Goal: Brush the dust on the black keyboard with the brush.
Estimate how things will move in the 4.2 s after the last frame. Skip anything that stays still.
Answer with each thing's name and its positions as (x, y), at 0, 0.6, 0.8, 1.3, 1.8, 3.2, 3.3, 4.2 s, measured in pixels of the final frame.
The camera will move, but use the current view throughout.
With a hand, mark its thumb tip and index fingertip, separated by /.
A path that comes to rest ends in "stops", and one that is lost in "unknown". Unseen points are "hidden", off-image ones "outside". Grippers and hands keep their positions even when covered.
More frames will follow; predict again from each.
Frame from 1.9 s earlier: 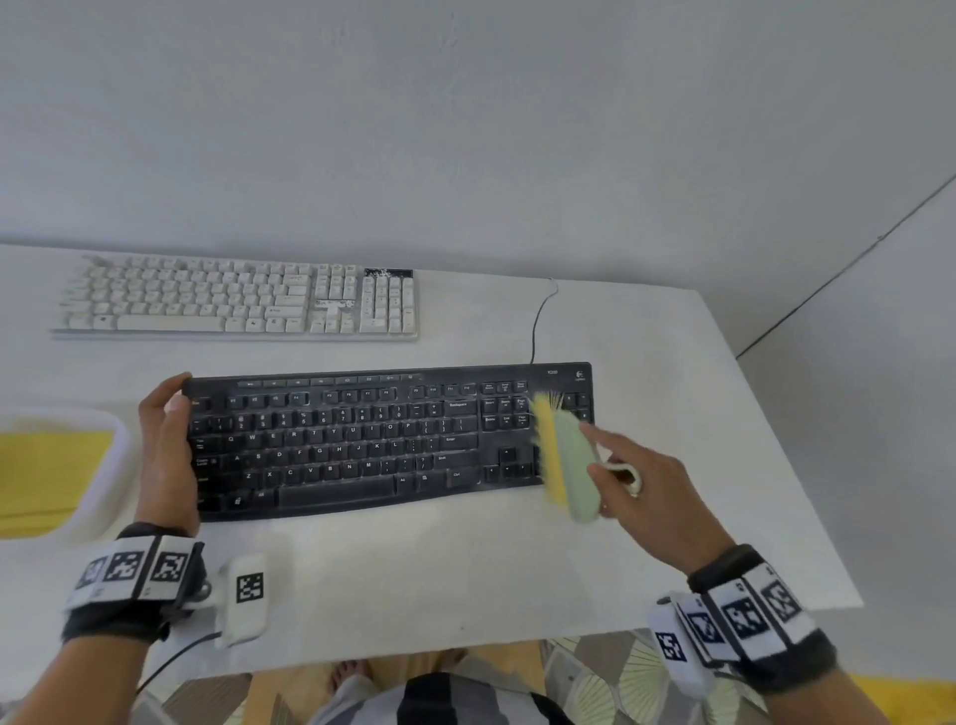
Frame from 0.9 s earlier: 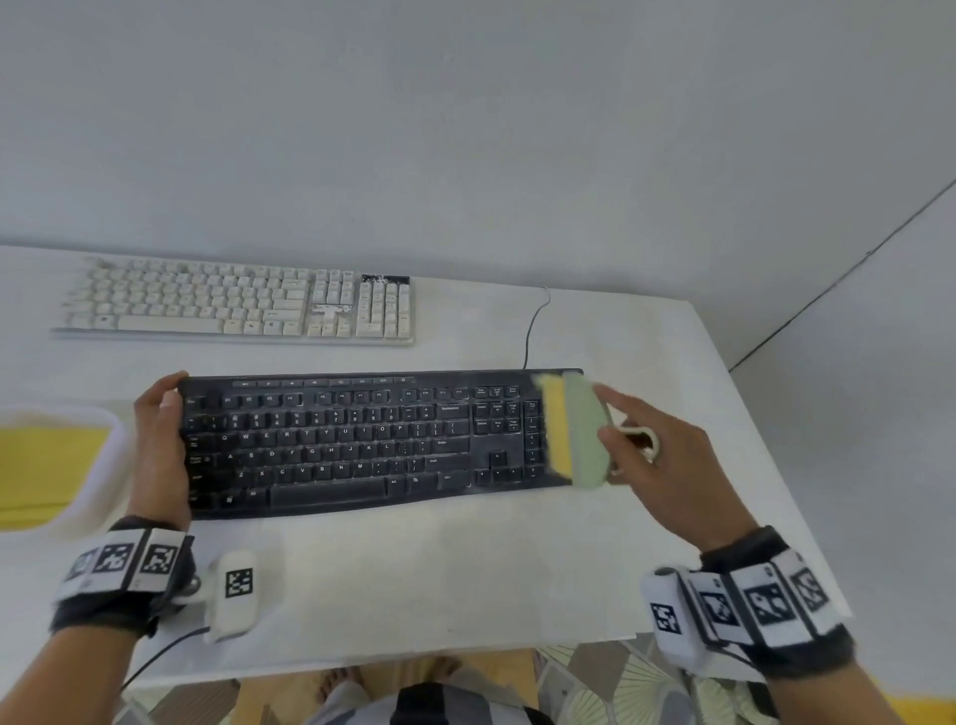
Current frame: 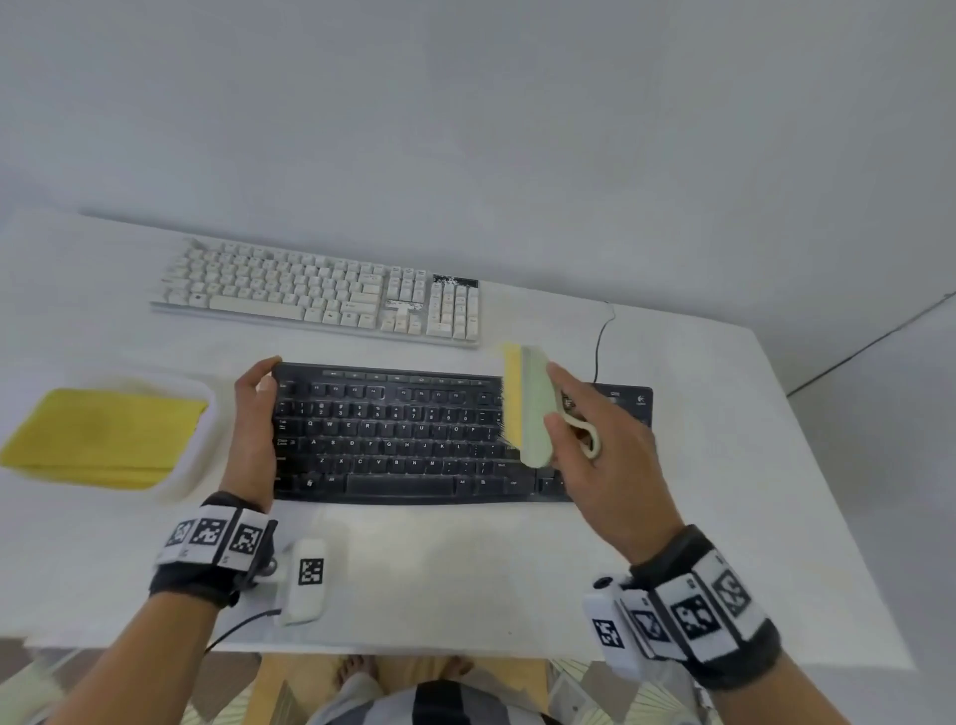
green brush with yellow bristles: (530, 405) (461, 488) (453, 419) (378, 426) (349, 489) (327, 440) (339, 492) (458, 417)
left hand: (260, 374)/(279, 357) (267, 366)/(291, 356) (265, 366)/(300, 364) (269, 366)/(309, 369) (273, 366)/(315, 372) (276, 362)/(318, 382) (280, 368)/(317, 384) (285, 365)/(300, 348)
right hand: (553, 417)/(553, 365) (476, 474)/(463, 430) (479, 429)/(481, 376) (398, 427)/(402, 374) (366, 479)/(360, 424) (347, 445)/(340, 392) (354, 470)/(335, 426) (480, 433)/(482, 376)

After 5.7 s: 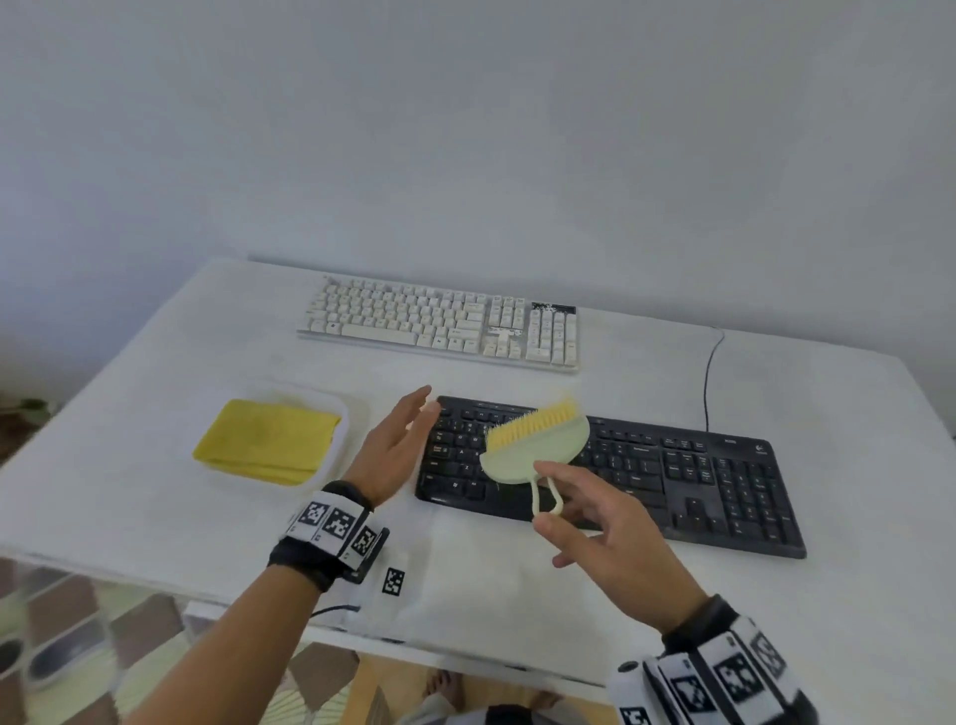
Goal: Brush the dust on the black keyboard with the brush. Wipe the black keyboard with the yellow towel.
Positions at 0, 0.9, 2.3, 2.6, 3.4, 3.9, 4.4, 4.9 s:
green brush with yellow bristles: (535, 445) (391, 417) (377, 414) stops
yellow towel: (269, 439) (270, 440) (537, 559) (593, 549) (673, 597) (598, 540) (593, 535) (602, 513)
left hand: (441, 400)/(438, 388) (282, 420)/(283, 419) (462, 477)/(476, 447) (440, 451)/(456, 439) (494, 399)/(499, 390) (454, 432)/(448, 415) (464, 418)/(450, 417) (436, 371)/(460, 387)
right hand: (538, 521)/(533, 464) (363, 475)/(371, 439) (581, 476)/(577, 466) (773, 469)/(725, 461) (880, 460)/(874, 462) (692, 475)/(686, 439) (614, 504)/(625, 454) (543, 479)/(555, 420)

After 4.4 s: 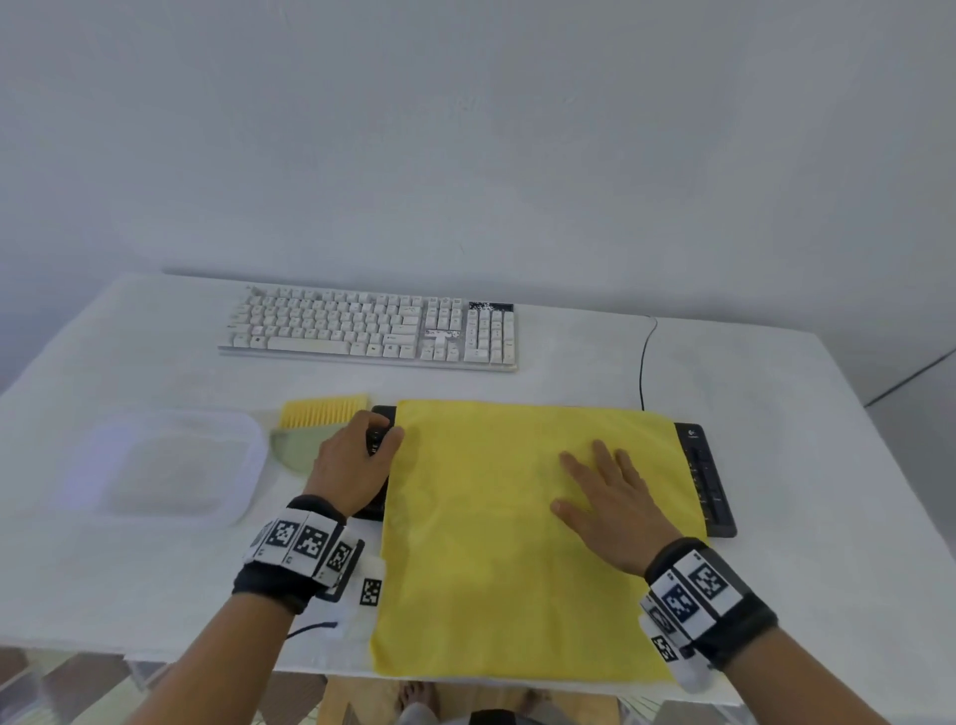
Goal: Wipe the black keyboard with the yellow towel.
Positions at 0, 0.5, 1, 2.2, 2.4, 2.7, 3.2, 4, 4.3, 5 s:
yellow towel: (535, 535) (538, 516) (546, 512) (482, 489) (471, 491) (475, 489) (514, 495) (521, 492) (476, 493) (568, 488)
black keyboard: (544, 469) (534, 462) (519, 465) (486, 463) (480, 462) (483, 461) (489, 466) stops
left hand: (398, 429)/(387, 428) (361, 382)/(389, 397) (348, 390)/(396, 402) (321, 385)/(382, 400) (312, 390)/(376, 400) (305, 387)/(378, 397) (307, 379)/(377, 397) (303, 387)/(374, 401) (306, 393)/(381, 411) (298, 388)/(369, 402)
right hand: (554, 502)/(565, 450) (475, 487)/(490, 423) (485, 465)/(501, 407) (366, 463)/(385, 410) (357, 466)/(366, 407) (366, 467)/(377, 407) (394, 452)/(405, 421) (415, 458)/(420, 427) (341, 457)/(357, 411) (461, 459)/(475, 409)

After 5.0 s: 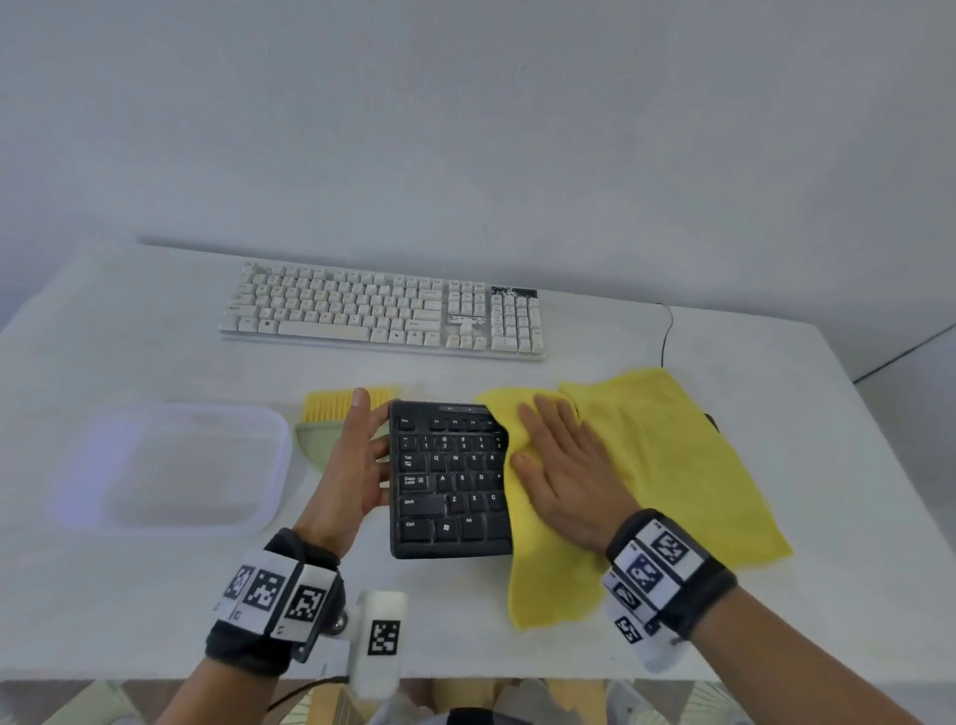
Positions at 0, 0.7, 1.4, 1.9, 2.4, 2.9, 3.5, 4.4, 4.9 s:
yellow towel: (630, 486) (689, 495) (722, 496) (711, 494) (685, 479) (687, 500) (678, 493) (646, 487) (643, 491)
black keyboard: (568, 475) (577, 472) (589, 474) (585, 475) (590, 480) (595, 479) (585, 467) (586, 465) (579, 472)
left hand: (365, 387)/(410, 396) (397, 389)/(430, 392) (421, 406)/(436, 390) (406, 391)/(435, 392) (414, 397)/(448, 399) (428, 411)/(446, 396) (409, 393)/(431, 377) (402, 391)/(457, 394) (390, 388)/(443, 394)
right hand: (519, 457)/(521, 403) (653, 456)/(655, 414) (641, 458)/(648, 447) (695, 451)/(692, 437) (572, 487)/(533, 451) (590, 463)/(578, 436) (569, 467)/(557, 446) (523, 462)/(508, 436) (523, 462)/(506, 425)

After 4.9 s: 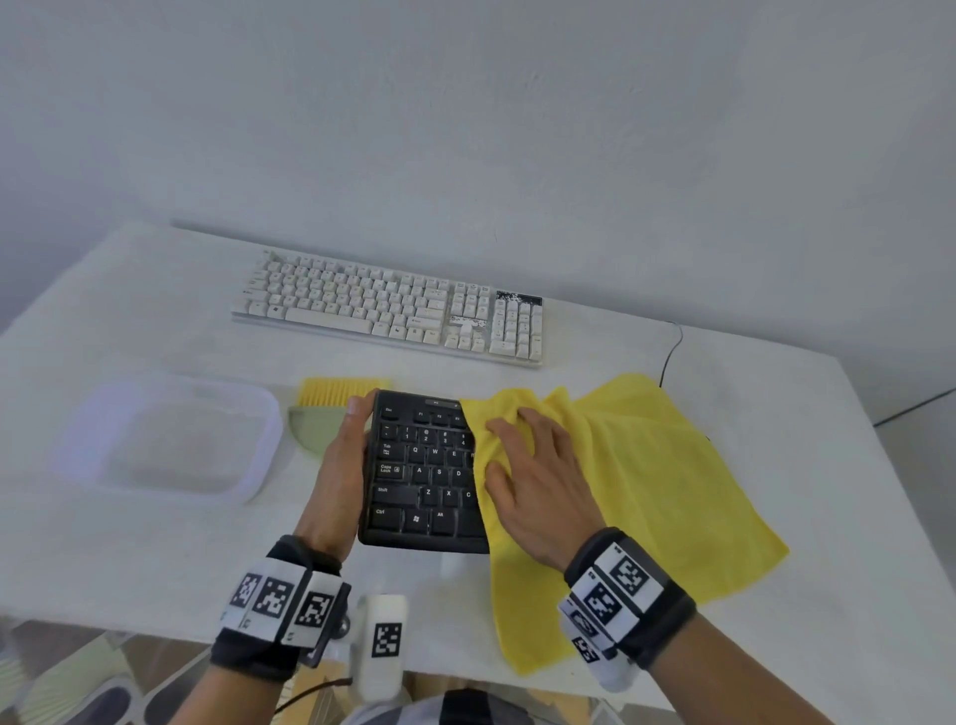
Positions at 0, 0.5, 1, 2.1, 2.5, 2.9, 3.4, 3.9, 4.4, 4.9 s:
yellow towel: (615, 505) (554, 511) (564, 513) (547, 513) (570, 505) (507, 508) (561, 516) (545, 515) (504, 514) (509, 499)
left hand: (362, 374)/(420, 388) (354, 390)/(398, 388) (341, 395)/(395, 386) (347, 403)/(417, 421) (321, 387)/(382, 387) (338, 384)/(401, 395) (332, 378)/(394, 392) (323, 371)/(393, 384) (314, 379)/(380, 384) (318, 398)/(398, 402)
right hand: (496, 463)/(488, 426) (382, 502)/(383, 436) (467, 460)/(460, 412) (431, 459)/(435, 441) (497, 497)/(509, 432) (362, 511)/(378, 444) (469, 508)/(497, 440) (450, 506)/(465, 435) (377, 524)/(372, 458) (387, 469)/(397, 405)

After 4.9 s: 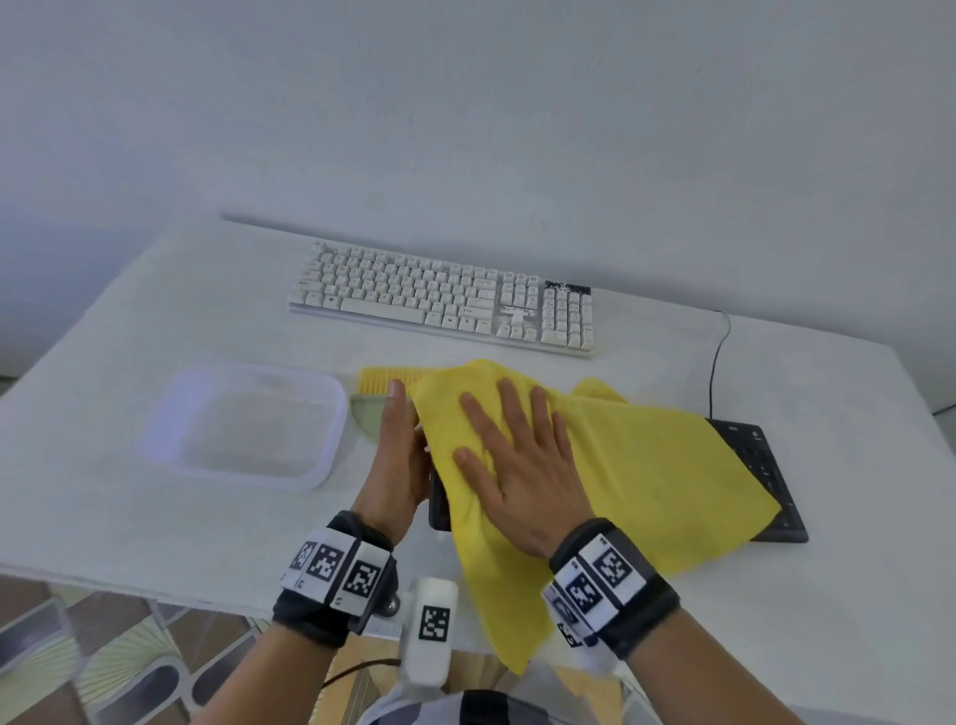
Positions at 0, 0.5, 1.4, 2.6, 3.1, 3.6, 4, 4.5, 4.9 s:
yellow towel: (586, 486) (628, 490) (636, 489) (696, 502) (709, 504) (747, 514) (761, 514) (746, 507) (753, 524)
black keyboard: (614, 466) (609, 468) (598, 463) (591, 463) (596, 460) (602, 460) (605, 458) (589, 461) (594, 459)
left hand: (401, 385)/(469, 390) (397, 383)/(447, 379) (400, 364)/(450, 376) (397, 368)/(437, 377) (406, 361)/(446, 370) (428, 361)/(452, 371) (431, 382)/(453, 370) (413, 368)/(453, 379) (458, 363)/(477, 375)
right hand: (463, 455)/(467, 393) (529, 465)/(546, 404) (530, 458)/(552, 401) (637, 456)/(624, 426) (619, 450)/(612, 431) (716, 453)/(718, 435) (733, 454)/(716, 451) (720, 463)/(677, 438) (707, 507)/(678, 464)

